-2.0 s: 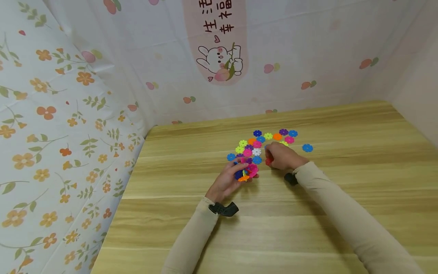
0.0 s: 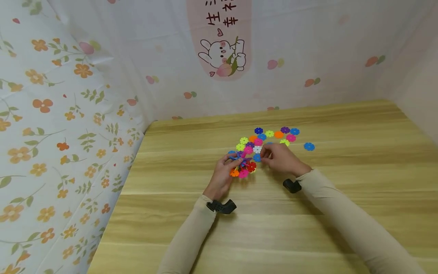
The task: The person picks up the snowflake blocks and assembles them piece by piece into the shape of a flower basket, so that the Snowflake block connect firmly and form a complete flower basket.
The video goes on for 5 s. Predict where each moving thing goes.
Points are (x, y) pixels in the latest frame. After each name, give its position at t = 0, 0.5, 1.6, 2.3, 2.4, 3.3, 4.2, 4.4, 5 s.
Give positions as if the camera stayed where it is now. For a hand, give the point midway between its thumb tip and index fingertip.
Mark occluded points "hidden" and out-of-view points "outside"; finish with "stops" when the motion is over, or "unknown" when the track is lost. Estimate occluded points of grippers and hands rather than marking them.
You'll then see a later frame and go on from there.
multicolored snowflake block basket assembly: (242, 165) (244, 165) (247, 165) (233, 156) (233, 156) (243, 160) (239, 158) (240, 159) (242, 160)
red snowflake block: (251, 166) (253, 171) (255, 169) (237, 164) (237, 164) (245, 171) hidden hidden hidden
light blue snowflake block: (257, 158) (256, 158) (255, 160) (241, 155) (242, 155) (253, 164) (240, 169) (242, 170) (244, 172)
neon yellow snowflake block: hidden hidden hidden (250, 168) (252, 169) (255, 153) (250, 164) (252, 165) (253, 167)
neon yellow snowflake block: (285, 142) (285, 142) (285, 142) (285, 142) (285, 142) (285, 142) (285, 142) (283, 142) (283, 151)
left hand: (243, 158) (247, 157) (247, 157) (232, 147) (233, 148) (246, 153) (244, 150) (246, 152) (249, 154)
right hand: (263, 161) (261, 160) (258, 159) (254, 171) (256, 171) (257, 156) (274, 151) (281, 143) (285, 154)

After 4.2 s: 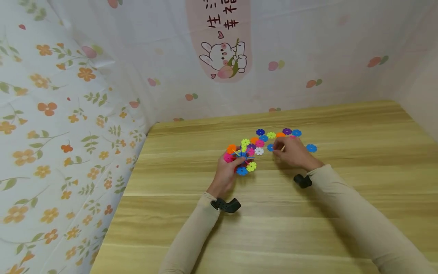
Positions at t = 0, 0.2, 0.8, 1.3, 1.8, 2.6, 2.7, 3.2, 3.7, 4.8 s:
multicolored snowflake block basket assembly: (240, 160) (241, 160) (244, 162) (243, 163) (245, 162) (246, 167) stops
neon yellow snowflake block: (251, 166) (253, 167) (255, 169) (254, 172) (257, 168) (251, 179) (251, 179) (248, 177) (251, 176) (246, 179)
neon yellow snowflake block: (283, 148) (284, 144) (284, 153) (266, 159) (259, 157) (259, 172) (259, 172) (255, 170) (258, 169) (254, 175)
white snowflake block: (259, 151) (259, 151) (259, 151) (259, 151) (259, 151) (258, 151) (257, 152) (266, 155) (261, 159) (257, 165)
left hand: (245, 152) (247, 154) (250, 155) (251, 157) (252, 156) (252, 160) (252, 160) (250, 159) (253, 161) (248, 162)
right hand: (275, 152) (283, 145) (286, 155) (268, 156) (262, 158) (262, 154) (261, 154) (266, 157) (263, 160) unknown

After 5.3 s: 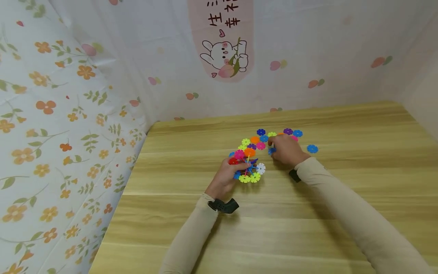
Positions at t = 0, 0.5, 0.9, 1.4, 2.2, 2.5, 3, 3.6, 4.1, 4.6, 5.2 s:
multicolored snowflake block basket assembly: (247, 167) (247, 165) (248, 164) (250, 165) (244, 156) (248, 165) (246, 165) (249, 167) (248, 165) (247, 163) (245, 165)
red snowflake block: (233, 161) (233, 161) (234, 160) (236, 159) (229, 160) (235, 171) (233, 171) (240, 176) (241, 175) (241, 174) (237, 176)
white snowflake block: (261, 168) (260, 167) (261, 165) (263, 167) hidden hidden hidden hidden hidden hidden (248, 154)
light blue snowflake block: (272, 151) (259, 154) (260, 153) (260, 155) (261, 164) (262, 167) (258, 164) (261, 163) hidden hidden hidden
light blue snowflake block: (312, 148) (312, 148) (312, 148) (312, 148) (312, 148) (312, 148) (311, 147) (277, 156) (260, 157) (262, 155) (258, 159)
left hand: (253, 160) (254, 159) (254, 156) (254, 157) (238, 146) (245, 151) (243, 153) (246, 158) (250, 154) (250, 151) (249, 155)
right hand: (274, 151) (264, 155) (263, 154) (264, 159) (260, 160) (266, 169) (314, 148) (283, 156) (266, 155) (267, 154) (272, 150)

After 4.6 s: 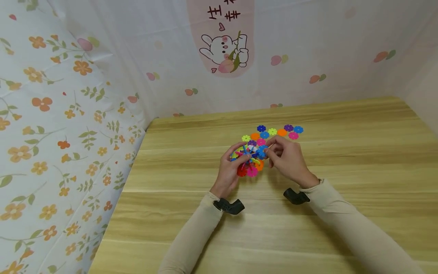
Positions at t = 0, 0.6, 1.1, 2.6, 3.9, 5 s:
multicolored snowflake block basket assembly: (248, 160) (245, 162) (246, 166) (250, 169) stops
red snowflake block: (242, 171) (237, 173) (237, 174) (238, 178) (234, 160) (237, 159)
white snowflake block: hidden (249, 151) (252, 156) hidden (262, 171) (264, 171)
light blue snowflake block: (262, 152) (258, 156) (259, 162) (263, 167) (253, 175) (255, 176)
orange snowflake block: (282, 132) (282, 132) (282, 132) (258, 156) (259, 165) (262, 165)
pink snowflake block: (294, 135) (294, 135) (294, 135) (294, 135) (294, 138) (264, 154)
left hand: (251, 148) (249, 152) (250, 156) stops
right hand: (267, 150) (272, 147) (285, 135) (263, 155) (294, 141) (267, 152)

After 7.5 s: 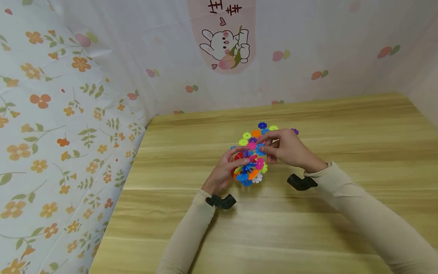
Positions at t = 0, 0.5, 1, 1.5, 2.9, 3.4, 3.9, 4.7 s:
multicolored snowflake block basket assembly: (250, 167) (251, 166) (252, 159) (241, 170) (251, 170) (251, 156) (246, 164) (243, 164)
red snowflake block: (238, 156) (240, 156) (243, 150) (242, 156) (250, 157) (253, 156) (256, 155) hidden
white snowflake block: (257, 178) (257, 175) (256, 173) hidden (251, 185) (246, 168) hidden hidden
light blue snowflake block: (246, 180) (248, 179) (246, 169) (229, 177) (238, 175) (238, 155) (232, 158) (228, 154)
orange snowflake block: (253, 174) (259, 176) (257, 167) (238, 183) (247, 181) (245, 163) (236, 170) (231, 167)
pink snowflake block: (259, 163) (264, 165) (265, 160) (250, 181) (259, 177) (256, 164) (246, 174) (240, 172)
light blue snowflake block: (261, 150) (259, 153) (263, 148) (255, 171) (264, 168) (265, 159) (256, 171) (252, 169)
purple snowflake block: (295, 132) (295, 132) (295, 132) (291, 131) (260, 157) (266, 149) (259, 163) (253, 161)
left hand: (252, 154) (254, 154) (248, 151) (247, 159) (255, 157) (245, 147) (247, 155) (244, 153)
right hand: (262, 149) (260, 153) (265, 151) (294, 133) (262, 158) (267, 149) (272, 142) (267, 146)

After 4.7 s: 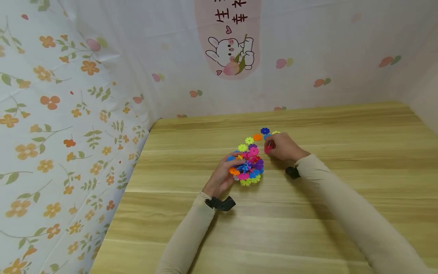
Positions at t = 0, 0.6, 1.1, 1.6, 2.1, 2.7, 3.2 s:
multicolored snowflake block basket assembly: (246, 168) (251, 168) (253, 168) (252, 161) (249, 166) (256, 164) (255, 164)
light blue snowflake block: (231, 158) hidden hidden (241, 149) (243, 154) (249, 151) (247, 151)
orange snowflake block: (234, 171) (238, 172) (241, 173) (240, 162) (235, 158) (242, 157) (240, 157)
light blue snowflake block: (255, 174) (259, 175) (263, 175) (256, 170) (245, 177) (251, 176) (250, 174)
purple snowflake block: (259, 164) (266, 167) (268, 167) (265, 166) (256, 177) (263, 176) (262, 174)
pink snowflake block: (268, 148) (263, 154) (264, 156) (264, 154) (261, 166) (269, 165) (267, 163)
neon yellow snowflake block: (276, 132) (276, 132) (276, 132) (276, 132) (276, 134) (284, 152) (272, 152)
right hand: (270, 151) (266, 153) (267, 156) (268, 154) (279, 138) (286, 151) (276, 151)

